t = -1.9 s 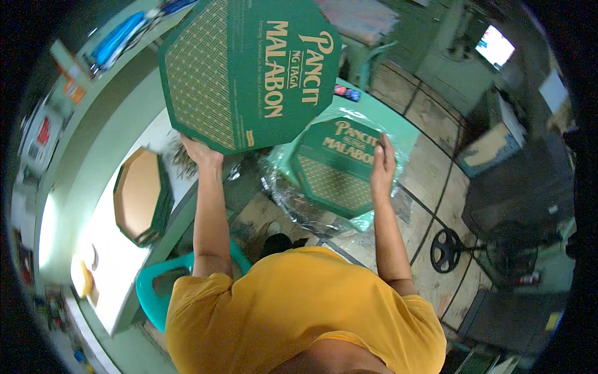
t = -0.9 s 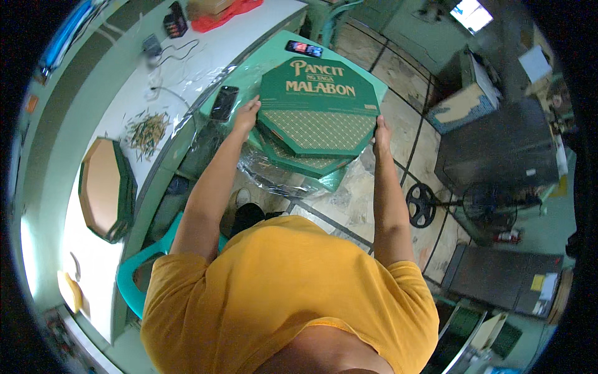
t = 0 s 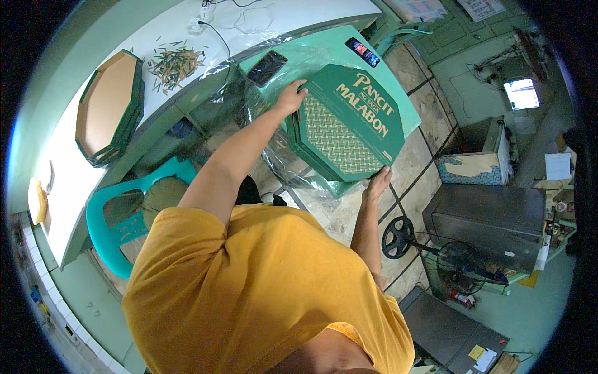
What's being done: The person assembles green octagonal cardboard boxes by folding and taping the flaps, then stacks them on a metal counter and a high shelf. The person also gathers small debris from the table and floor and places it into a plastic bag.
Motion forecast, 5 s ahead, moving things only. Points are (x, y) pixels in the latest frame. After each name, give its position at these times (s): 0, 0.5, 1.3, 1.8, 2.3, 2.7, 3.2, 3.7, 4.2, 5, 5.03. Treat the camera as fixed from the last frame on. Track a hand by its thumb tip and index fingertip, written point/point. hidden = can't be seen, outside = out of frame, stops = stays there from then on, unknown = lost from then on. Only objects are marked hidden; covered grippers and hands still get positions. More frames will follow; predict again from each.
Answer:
green octagonal cardboard box: (349, 122) (347, 121) (418, 136) (418, 136) (418, 136) (418, 136) hidden hidden hidden hidden hidden
green octagonal cardboard box: (107, 106) (107, 106) (110, 85) outside (410, 31) (384, 88) (363, 113) (355, 118) (362, 123) stops
green octagonal cardboard box: hidden hidden hidden (109, 105) (109, 105) (109, 105) (109, 105) (109, 105) (109, 105) outside outside
left hand: (306, 90)/(303, 80) (305, 92)/(300, 81) (123, 94)/(118, 89) (204, 7)/outside (316, 55)/(338, 50) (312, 49)/(310, 46) (311, 85)/(299, 76) (305, 93)/(293, 85) (160, 84)/(141, 81) (142, 28)/(158, 16) (164, 16)/(181, 5)
right hand: (388, 167)/(385, 162) (384, 165)/(384, 161) (424, 184)/(421, 178) (424, 134)/(422, 123) (385, 119)/(369, 112) (415, 145)/(408, 138) (404, 159)/(397, 158) (396, 159)/(389, 159) (429, 191)/(424, 186) (428, 119)/(426, 110) (428, 116)/(425, 107)

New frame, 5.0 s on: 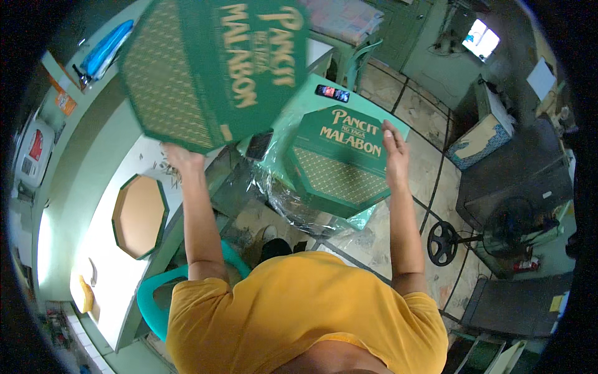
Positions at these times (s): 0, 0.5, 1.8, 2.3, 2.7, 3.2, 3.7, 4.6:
green octagonal cardboard box: (215, 64) (328, 49) (346, 153) (346, 155) (346, 155) (346, 155) (346, 155) hidden
green octagonal cardboard box: (139, 216) (139, 216) (139, 216) (139, 216) (141, 223) (130, 126) (395, 55) (372, 133)
left hand: (161, 135)/(170, 122) (289, 114)/(305, 101) (293, 131)/(291, 130) (196, 175)/(182, 173) (165, 246)/(162, 244) (120, 199)/(122, 183) (311, 116)/(326, 104) (288, 119)/(288, 118)
right hand: (391, 131)/(389, 123) (357, 138)/(350, 124) (399, 172)/(392, 172) (436, 182)/(436, 181) (436, 156)/(433, 153) (380, 121)/(376, 113) (360, 134)/(347, 121) (419, 136)/(416, 131)

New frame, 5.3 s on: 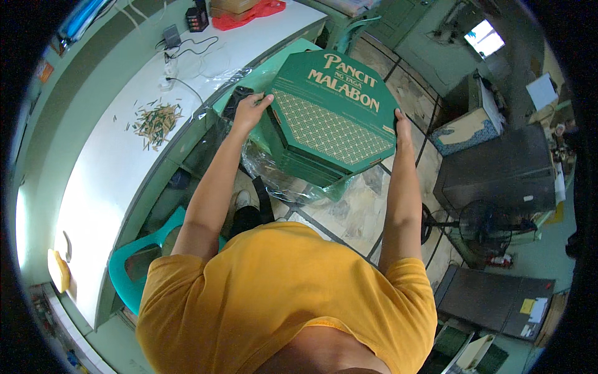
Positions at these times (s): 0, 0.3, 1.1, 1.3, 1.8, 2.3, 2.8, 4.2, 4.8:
green octagonal cardboard box: (334, 110) (336, 110) (341, 110) (341, 107) (343, 101) (440, 240) (404, 350) outside (432, 371)
left hand: (272, 97)/(261, 96) (274, 97)/(264, 94) (271, 91)/(266, 91) (271, 89)/(267, 91) (281, 81)/(275, 79) (390, 163)/(390, 151) (411, 299)/(408, 293) (433, 356)/(428, 352) (433, 352)/(428, 349)
right hand: (397, 107)/(393, 106) (397, 109)/(389, 108) (406, 133)/(394, 130) (395, 145)/(384, 138) (400, 143)/(390, 136) (426, 292)/(423, 279) (361, 371)/(362, 363) outside outside

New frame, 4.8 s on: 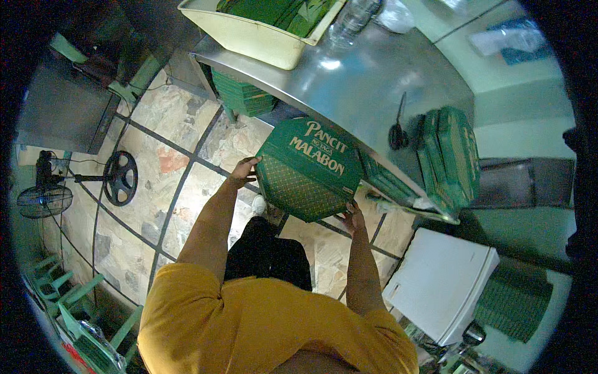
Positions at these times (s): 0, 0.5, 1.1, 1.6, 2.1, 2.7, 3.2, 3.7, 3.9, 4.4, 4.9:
green octagonal cardboard box: (308, 168) (312, 146) (310, 140) (311, 140) (309, 139) (310, 139) (316, 140) stops
left hand: (259, 158)/(259, 159) (278, 126)/(274, 127) (283, 142)/(279, 141) (285, 143)/(279, 137) (281, 138)/(281, 139) (287, 143)/(280, 141) (271, 162)/(264, 161) (228, 300)/(238, 304) (216, 332)/(219, 329) outside outside
right hand: (347, 203)/(349, 197) (356, 166)/(354, 163) (359, 162)/(356, 161) (360, 160)/(362, 158) (356, 160)/(361, 155) (358, 157)/(358, 156) (361, 171)/(358, 172) (282, 226)/(285, 222) (219, 275)/(231, 270) outside outside

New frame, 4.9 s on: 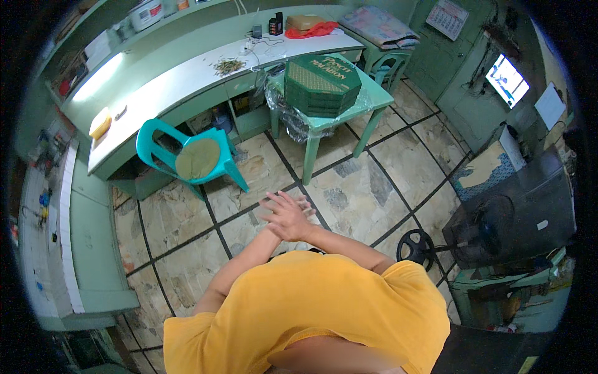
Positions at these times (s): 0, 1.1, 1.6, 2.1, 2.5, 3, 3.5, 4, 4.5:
stack of green octagonal boxes: (321, 82) (321, 82) (329, 78) (368, 169) (350, 299) outside outside outside outside
left hand: (285, 200)/(297, 199) (288, 67)/(290, 77) (295, 60)/(298, 71) (349, 113)/(350, 130) (381, 242)/(371, 250) outside outside outside outside
right hand: (273, 217)/(262, 204) (347, 95)/(343, 100) (354, 98)/(354, 102) (368, 230)/(368, 221) (297, 353)/(310, 344) outside outside outside outside

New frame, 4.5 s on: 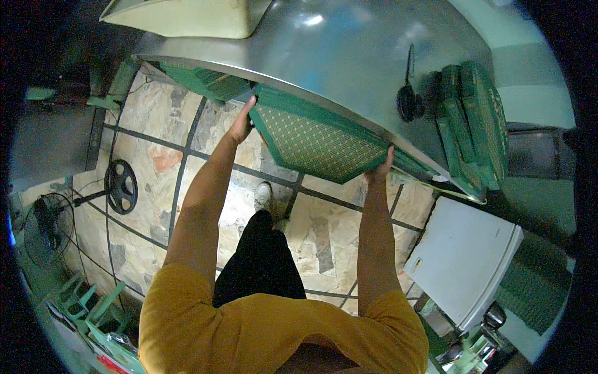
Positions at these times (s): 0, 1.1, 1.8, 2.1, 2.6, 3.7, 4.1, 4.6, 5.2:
stack of green octagonal boxes: (320, 134) (268, 118) (279, 115) (280, 114) (287, 113) (331, 132) (331, 132) hidden hidden
green octagonal cardboard box: (488, 122) (488, 122) (488, 122) (488, 122) (488, 122) (488, 122) (488, 122) (489, 117) (363, 168)
left hand: (250, 97)/(261, 98) (248, 71)/(263, 76) (242, 77)/(256, 79) (237, 81)/(251, 78) (254, 123)/(271, 125) (347, 257)/(351, 260) (437, 186)/(435, 181) (485, 90)/(476, 90) (275, 264)/(240, 227)
right hand: (392, 148)/(377, 138) (378, 126)/(367, 122) (377, 131)/(364, 121) (378, 130)/(364, 121) (361, 133)/(345, 122) (327, 292)/(343, 270) (505, 197)/(506, 197) (502, 176)/(497, 177) (436, 257)/(444, 226)

